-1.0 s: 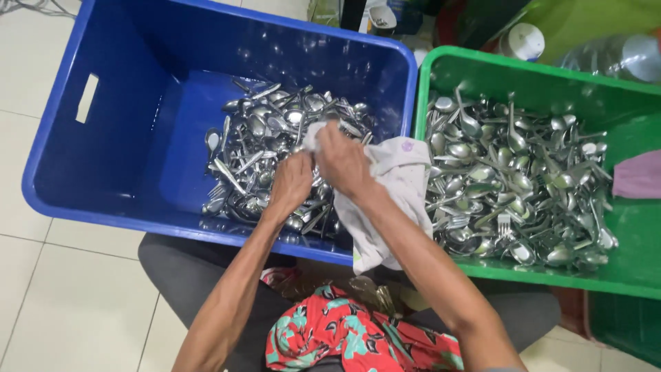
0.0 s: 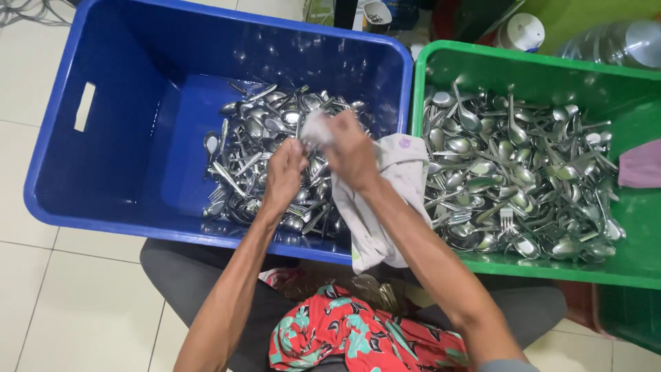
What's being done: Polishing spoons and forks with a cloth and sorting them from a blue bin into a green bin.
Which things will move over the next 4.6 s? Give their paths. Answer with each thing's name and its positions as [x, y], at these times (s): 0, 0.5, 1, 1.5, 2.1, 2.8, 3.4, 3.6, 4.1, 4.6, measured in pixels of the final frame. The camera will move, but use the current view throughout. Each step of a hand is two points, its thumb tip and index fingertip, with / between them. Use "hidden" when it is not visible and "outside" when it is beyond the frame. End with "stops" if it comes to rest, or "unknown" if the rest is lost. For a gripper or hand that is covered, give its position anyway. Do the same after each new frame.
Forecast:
steel soup spoon: [306, 145] [323, 142] [317, 155] [309, 138] [300, 149] [318, 101] [283, 128] [314, 118] [330, 141] [289, 127]
left hand: [294, 146]/[309, 154] [312, 156]/[317, 161] [313, 128]/[310, 114] [295, 105]/[320, 97] [273, 99]/[296, 100] [283, 101]/[305, 95] [254, 99]/[293, 93] [302, 95]/[323, 101] [318, 117]/[323, 117] [268, 109]/[279, 98]
right hand: [325, 129]/[326, 119] [331, 114]/[332, 117] [314, 134]/[324, 144] [314, 141]/[307, 125] [324, 138]/[319, 142] [325, 129]/[333, 135] [325, 132]/[317, 140] [313, 134]/[315, 124] [350, 113]/[347, 106] [313, 154]/[299, 138]

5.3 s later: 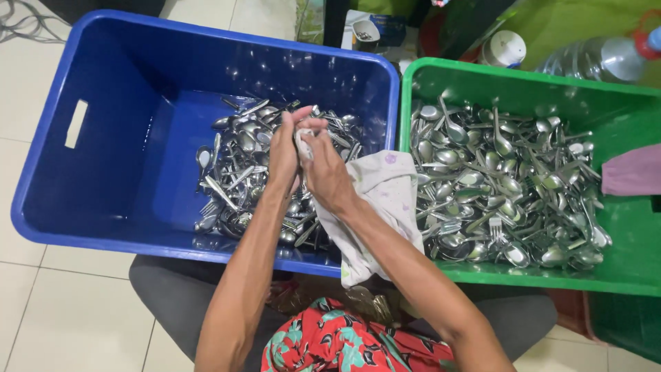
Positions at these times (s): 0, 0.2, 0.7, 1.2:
left hand: [284, 116]/[309, 112] [316, 118]/[329, 122] [242, 122]/[246, 117] [334, 92]/[316, 82]
right hand: [303, 155]/[301, 137] [316, 141]/[314, 128] [295, 180]/[285, 167] [311, 187]/[300, 187]

